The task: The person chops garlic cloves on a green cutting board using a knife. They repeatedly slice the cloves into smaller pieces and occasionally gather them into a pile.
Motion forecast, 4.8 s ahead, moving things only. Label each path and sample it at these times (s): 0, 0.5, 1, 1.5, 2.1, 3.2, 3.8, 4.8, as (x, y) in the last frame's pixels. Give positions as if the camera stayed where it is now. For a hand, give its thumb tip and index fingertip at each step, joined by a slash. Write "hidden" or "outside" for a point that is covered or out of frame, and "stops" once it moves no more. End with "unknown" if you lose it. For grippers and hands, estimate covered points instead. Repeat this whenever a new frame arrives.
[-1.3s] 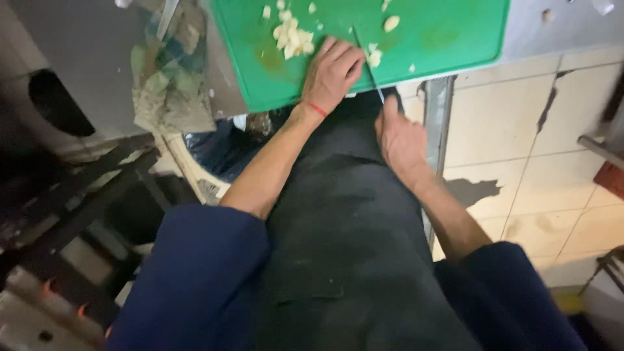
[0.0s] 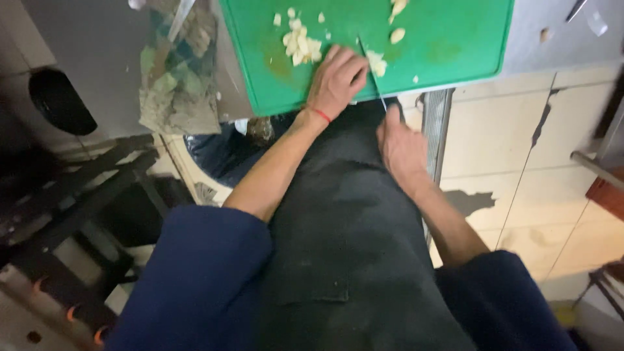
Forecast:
kitchen knife: (374, 80) (373, 67) (376, 78) (373, 61) (371, 61) (370, 76) (372, 72) (454, 45)
left hand: (366, 64)/(365, 66) (368, 64)/(364, 67) (367, 67)/(363, 68) (366, 66)/(363, 68) (366, 65)/(362, 67) (364, 64)/(362, 67) (363, 66)/(363, 68) (361, 66)/(363, 43)
right hand: (385, 119)/(394, 119) (382, 110)/(390, 110) (383, 119)/(392, 120) (379, 110)/(386, 108) (377, 109)/(384, 108) (379, 118)/(386, 117) (375, 117)/(382, 116) (452, 99)/(469, 87)

